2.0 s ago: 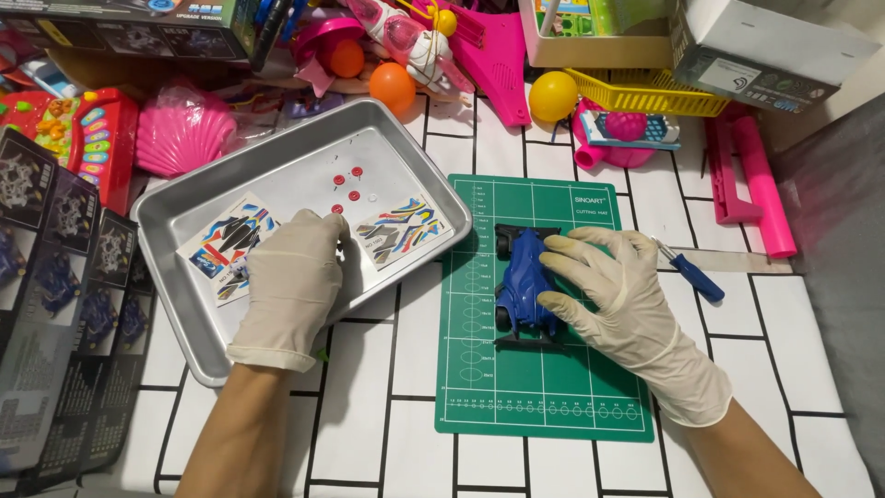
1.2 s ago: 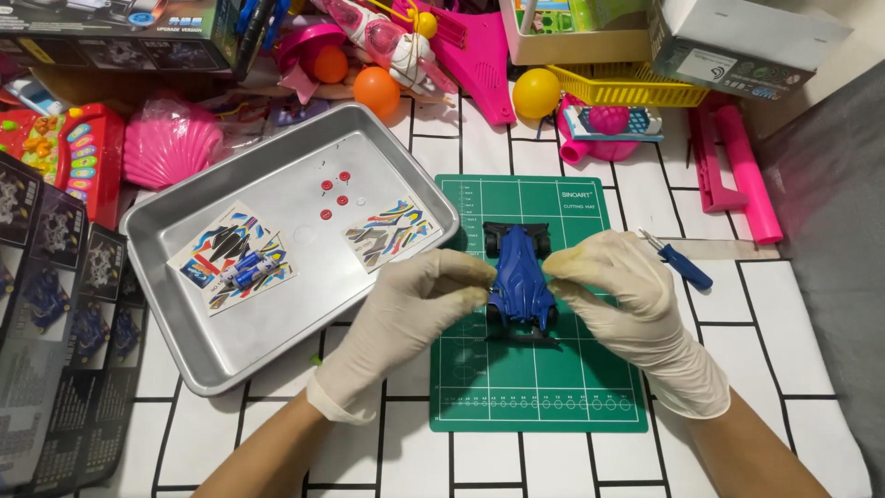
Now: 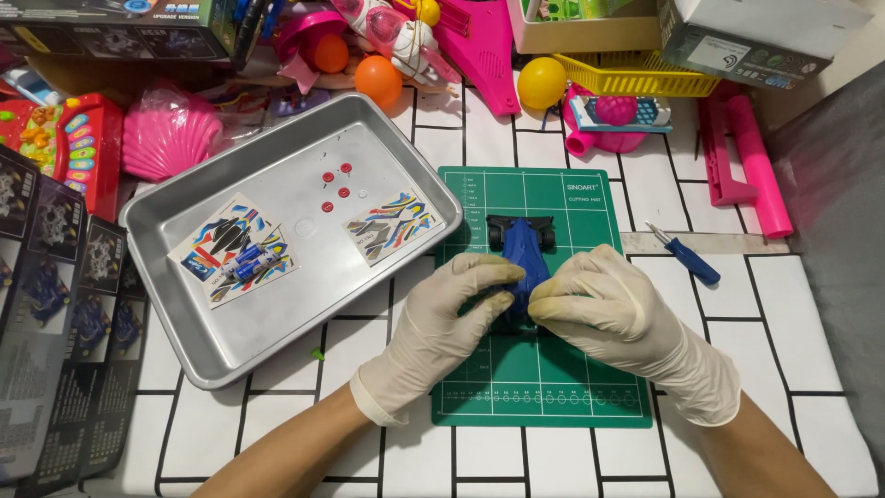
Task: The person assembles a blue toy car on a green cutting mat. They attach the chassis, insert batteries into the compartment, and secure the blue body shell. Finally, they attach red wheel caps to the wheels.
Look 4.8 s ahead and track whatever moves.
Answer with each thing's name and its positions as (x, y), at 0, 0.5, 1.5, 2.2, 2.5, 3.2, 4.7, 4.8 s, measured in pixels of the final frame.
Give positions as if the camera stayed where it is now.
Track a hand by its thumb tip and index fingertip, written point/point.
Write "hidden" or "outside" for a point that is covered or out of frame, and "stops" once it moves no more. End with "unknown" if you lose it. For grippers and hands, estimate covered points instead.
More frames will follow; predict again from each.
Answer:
right hand: (531, 302)/(535, 312) (536, 300)/(526, 313) (527, 302)/(529, 313) (531, 302)/(533, 314) (530, 300)/(533, 315) (533, 292)/(531, 313) (527, 290)/(518, 294) (526, 292)/(519, 298)

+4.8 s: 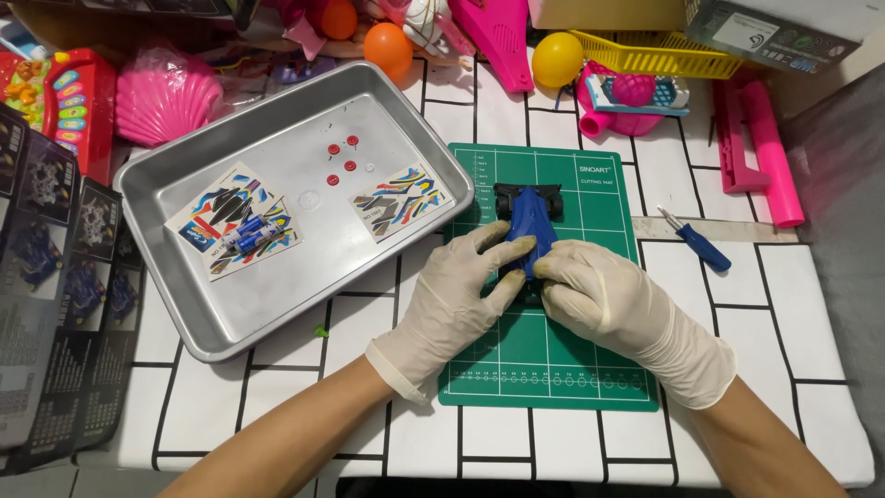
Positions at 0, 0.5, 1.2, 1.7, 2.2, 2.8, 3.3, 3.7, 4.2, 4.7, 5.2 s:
red wheel cap: (332, 180) (332, 180) (332, 180) (332, 180) (332, 180) (332, 180) (332, 180) (332, 180) (389, 213) (449, 249) (514, 288)
left hand: (521, 270)/(534, 241) (520, 269)/(534, 238) (521, 269)/(534, 239) (522, 269)/(535, 239) (523, 265)/(535, 234) (520, 275)/(525, 236) (500, 263)/(512, 228) (469, 212)/(484, 190) (328, 179)/(333, 175) (363, 179)/(364, 170) (514, 287)/(521, 270)
right hand: (541, 272)/(533, 278) (546, 265)/(545, 290) (552, 267)/(543, 286) (541, 283)/(542, 284) (543, 289)/(540, 280) (582, 248)/(586, 237) (600, 239)/(599, 216) (593, 265)/(607, 188) (598, 258)/(624, 175) (601, 247)/(648, 172) (589, 244)/(593, 217)

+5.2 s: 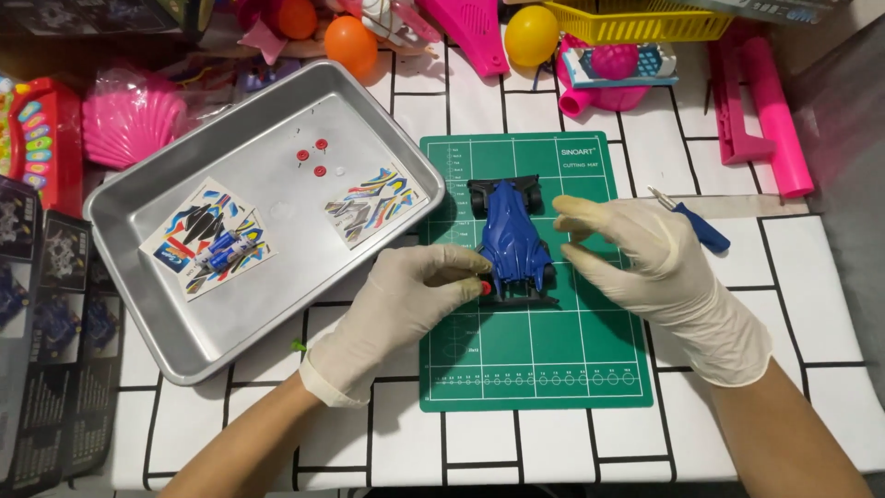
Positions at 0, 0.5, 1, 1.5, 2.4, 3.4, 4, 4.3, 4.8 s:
red wheel cap: (485, 288) (479, 299) (480, 302) stops
red wheel cap: (319, 170) (319, 170) (319, 170) (319, 170) (319, 170) hidden hidden (338, 163) (495, 285)
left hand: (484, 287)/(492, 269) (476, 302)/(476, 282) (456, 285)/(466, 265) (461, 296)/(472, 272) (472, 306)/(472, 291) (335, 186)/(350, 166) (316, 162)/(327, 158) (326, 158)/(334, 139) (486, 287)/(489, 263)
right hand: (560, 237)/(558, 209) (484, 295)/(478, 270) (487, 289)/(471, 264) (469, 291)/(466, 281) (478, 290)/(472, 282) (482, 292)/(479, 260) (541, 245)/(542, 200) (540, 245)/(543, 203) (496, 291)/(503, 252)

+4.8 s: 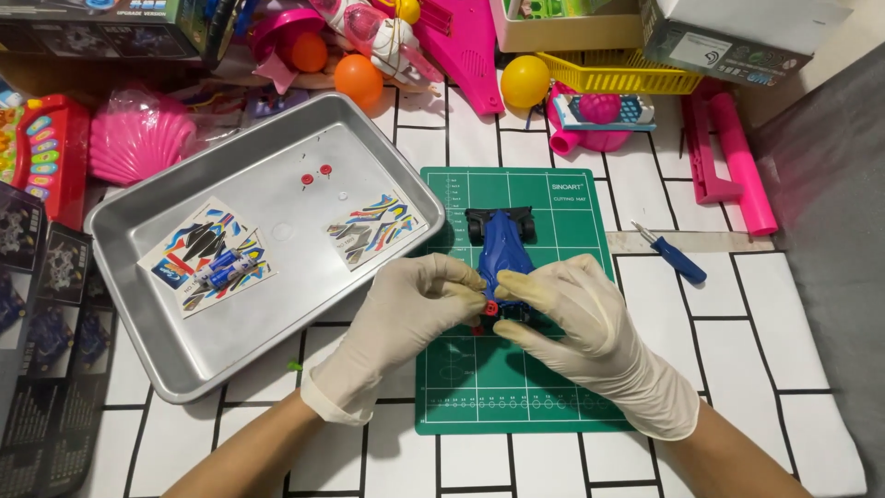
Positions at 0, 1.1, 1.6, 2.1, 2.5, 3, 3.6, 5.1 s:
red wheel cap: (491, 307) (548, 325) stops
red wheel cap: (307, 178) (307, 178) (307, 178) (307, 178) (307, 178) (307, 178) hidden (556, 207)
left hand: (482, 309)/(485, 287) (482, 294)/(497, 264) (481, 297)/(496, 266) (478, 298)/(496, 270) (477, 291)/(490, 264) (301, 176)/(304, 153) (291, 169)/(302, 152) (476, 291)/(486, 256)
right hand: (493, 312)/(502, 275) (549, 331)/(547, 315) (547, 332)/(546, 317) (546, 329)/(549, 320) (549, 314)/(558, 295) (556, 307)/(558, 281) (559, 299)/(563, 276) (552, 212)/(563, 178)

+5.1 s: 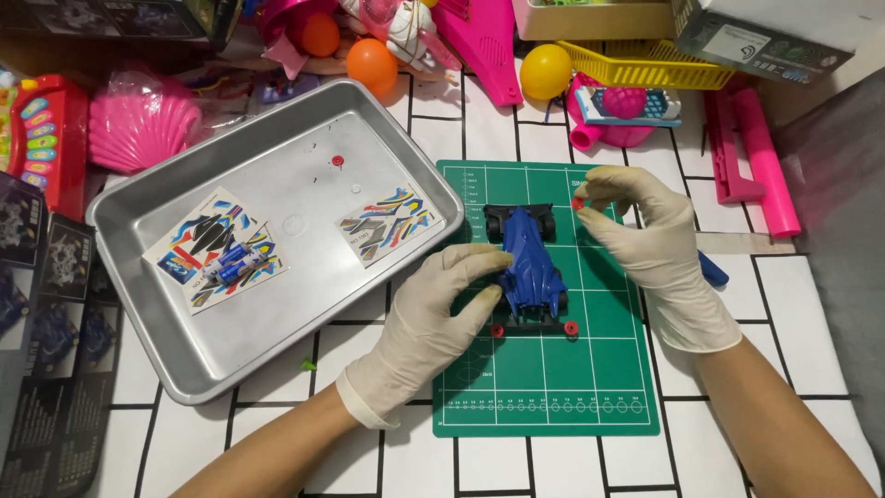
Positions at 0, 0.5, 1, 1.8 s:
red wheel cap: (577, 203) (550, 202) stops
left hand: (498, 289)/(509, 254) (512, 296)/(525, 261) (515, 295)/(526, 263) (439, 225)/(438, 213)
right hand: (575, 208)/(588, 174) (553, 210)/(552, 177) (556, 211)/(551, 182) (574, 200)/(567, 181)

